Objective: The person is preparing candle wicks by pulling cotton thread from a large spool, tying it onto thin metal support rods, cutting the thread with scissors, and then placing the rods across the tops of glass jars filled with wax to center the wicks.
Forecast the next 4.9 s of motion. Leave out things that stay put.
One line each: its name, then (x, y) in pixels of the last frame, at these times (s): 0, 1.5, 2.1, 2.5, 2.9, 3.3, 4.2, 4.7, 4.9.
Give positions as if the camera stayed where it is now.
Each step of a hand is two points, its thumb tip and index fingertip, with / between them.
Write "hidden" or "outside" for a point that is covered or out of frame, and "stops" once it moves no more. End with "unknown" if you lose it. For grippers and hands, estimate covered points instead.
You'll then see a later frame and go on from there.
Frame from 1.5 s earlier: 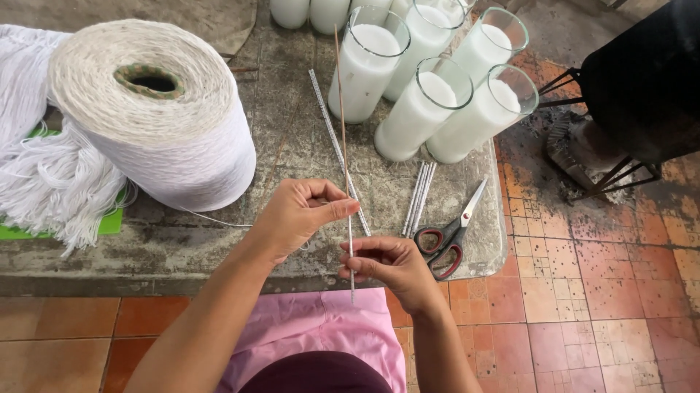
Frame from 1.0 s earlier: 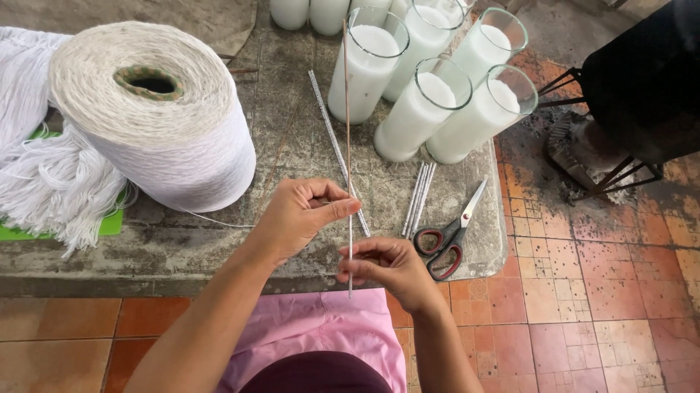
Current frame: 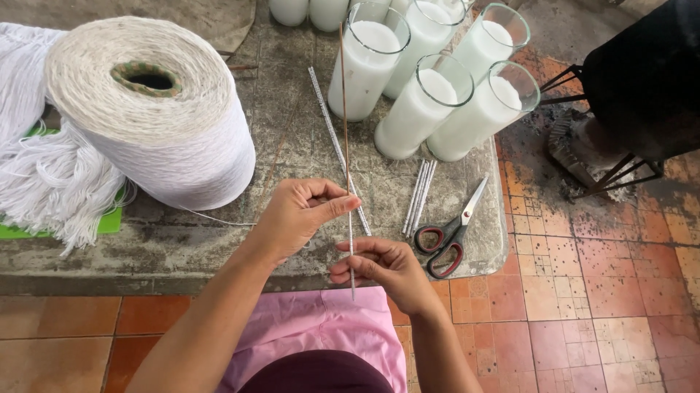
thin brown rod partly wrapped in white thread: (348, 167) (383, 249) (354, 189) (356, 178) (352, 184) (353, 185) (356, 188) (366, 184) (362, 189)
strand of white cotton thread: (235, 224) (263, 226) (243, 227) (242, 225) (245, 226) (242, 225) (248, 227) (241, 226) (241, 228)
left hand: (362, 203)/(357, 207) (373, 278)/(376, 276) (364, 220)/(365, 219) (366, 218)/(371, 216) (361, 221)/(362, 217) (356, 215)/(359, 213) (365, 228)/(373, 223) (374, 219)/(379, 213) (362, 224)/(362, 221)
right hand: (349, 261)/(337, 248) (397, 206)/(395, 180) (350, 246)/(363, 228) (374, 230)/(362, 244) (358, 227)/(371, 231) (363, 226)/(365, 230) (364, 225)/(374, 233) (378, 229)/(370, 252) (373, 228)/(359, 241)

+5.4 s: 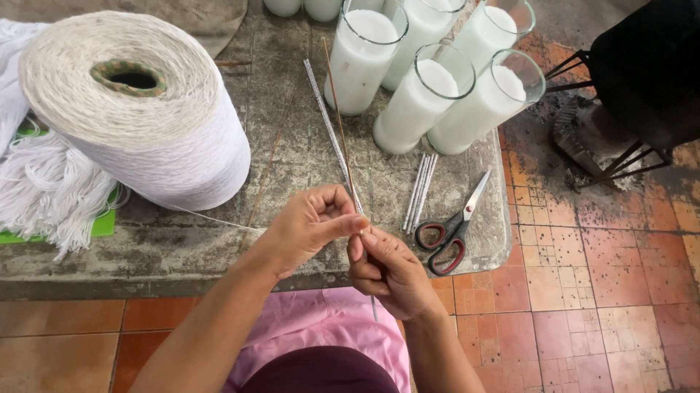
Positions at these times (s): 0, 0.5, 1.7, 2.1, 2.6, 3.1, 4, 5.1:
thin brown rod partly wrapped in white thread: (350, 182) (352, 179) (351, 178) (351, 182) (342, 190) (343, 189) (350, 187) (354, 199)
strand of white cotton thread: (235, 225) (233, 224) (234, 222) (234, 222) (228, 217) (232, 217) (231, 214) (214, 212)
left hand: (375, 228)/(365, 227) (367, 214)/(364, 220) (368, 215)/(376, 208) (371, 216)/(374, 211) (367, 223)/(375, 212) (375, 225)/(372, 224) (365, 203)/(366, 203) (356, 211)/(365, 205)
right hand: (371, 233)/(356, 253) (367, 229)/(366, 255) (366, 227)/(362, 230) (368, 227)/(353, 242) (369, 238)/(353, 259) (367, 236)/(352, 255) (369, 228)/(355, 244) (352, 246)/(342, 243)

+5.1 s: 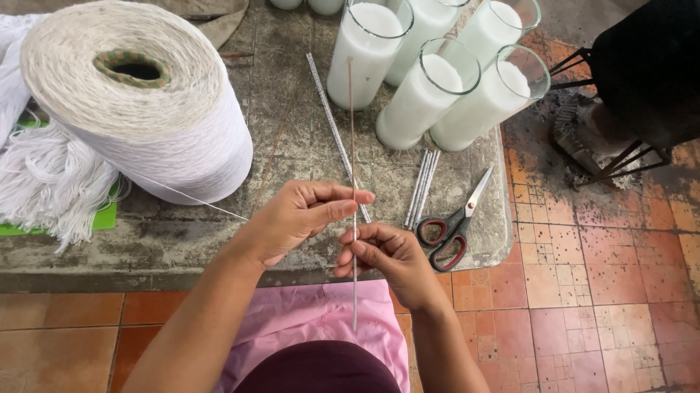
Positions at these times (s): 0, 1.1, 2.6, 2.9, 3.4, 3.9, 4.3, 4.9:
thin brown rod partly wrapped in white thread: (353, 196) (360, 204) (349, 204) (348, 205) (358, 205) (340, 184) (267, 166) (276, 163)
strand of white cotton thread: (213, 207) (218, 204) (206, 190) (210, 191) (214, 194) (199, 191) (136, 172) (143, 178)
left hand: (355, 209)/(365, 202) (356, 225)/(356, 224) (358, 216)/(377, 216) (357, 209)/(364, 210) (352, 218)/(358, 218) (344, 206)/(346, 201) (263, 174)/(263, 173) (270, 163)/(272, 163)
right hand: (352, 244)/(341, 240) (365, 215)/(372, 209) (357, 236)/(343, 247) (359, 227)/(346, 234) (356, 212)/(363, 208) (353, 210)/(343, 223) (302, 278)/(294, 254) (303, 267)/(292, 256)

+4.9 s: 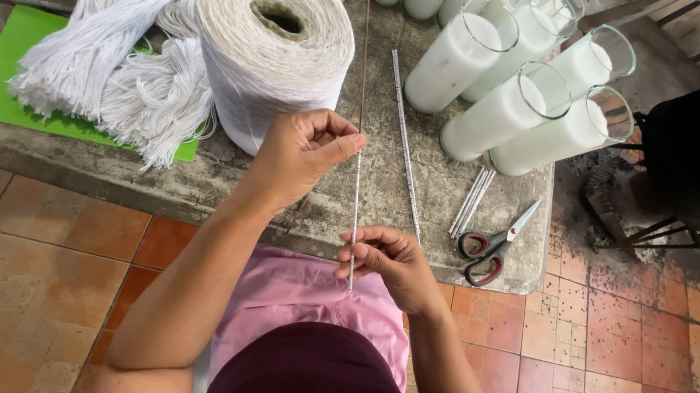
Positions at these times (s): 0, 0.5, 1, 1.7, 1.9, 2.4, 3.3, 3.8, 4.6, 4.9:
thin brown rod partly wrapped in white thread: (360, 144) (372, 145) (370, 147) (367, 145) (370, 156) (374, 159) hidden hidden (689, 214) (544, 172)
strand of white cotton thread: (247, 126) (254, 126) (253, 127) (252, 129) (257, 132) (255, 129) (504, 50) (461, 94) (509, 189) (378, 3)
left hand: (361, 141)/(361, 143) (372, 160)/(376, 159) (375, 155)/(380, 157) (371, 151)/(376, 152) (372, 157)/(379, 160) (372, 170)/(381, 178) outside outside (332, 144)/(345, 187) outside
right hand: (354, 248)/(344, 236) (353, 242)/(347, 226) (353, 242)/(356, 229) (356, 235)/(352, 221) (358, 227)/(355, 216) (375, 199)/(368, 191) unknown

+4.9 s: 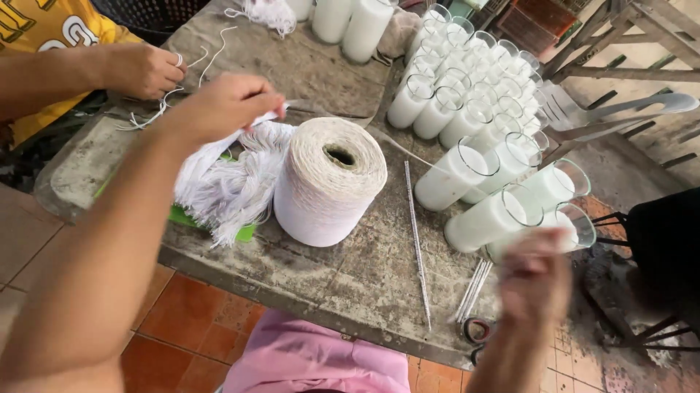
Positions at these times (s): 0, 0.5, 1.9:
thin brown rod partly wrapped in white thread: (522, 270) (439, 237) (461, 265)
strand of white cotton thread: (410, 154) (404, 204) (315, 283)
left hand: (280, 102)/(277, 124) (388, 191)/(378, 204) (453, 288)/(462, 276)
right hand: (538, 242)/(558, 233) (439, 230)/(434, 241) (457, 283)/(456, 286)

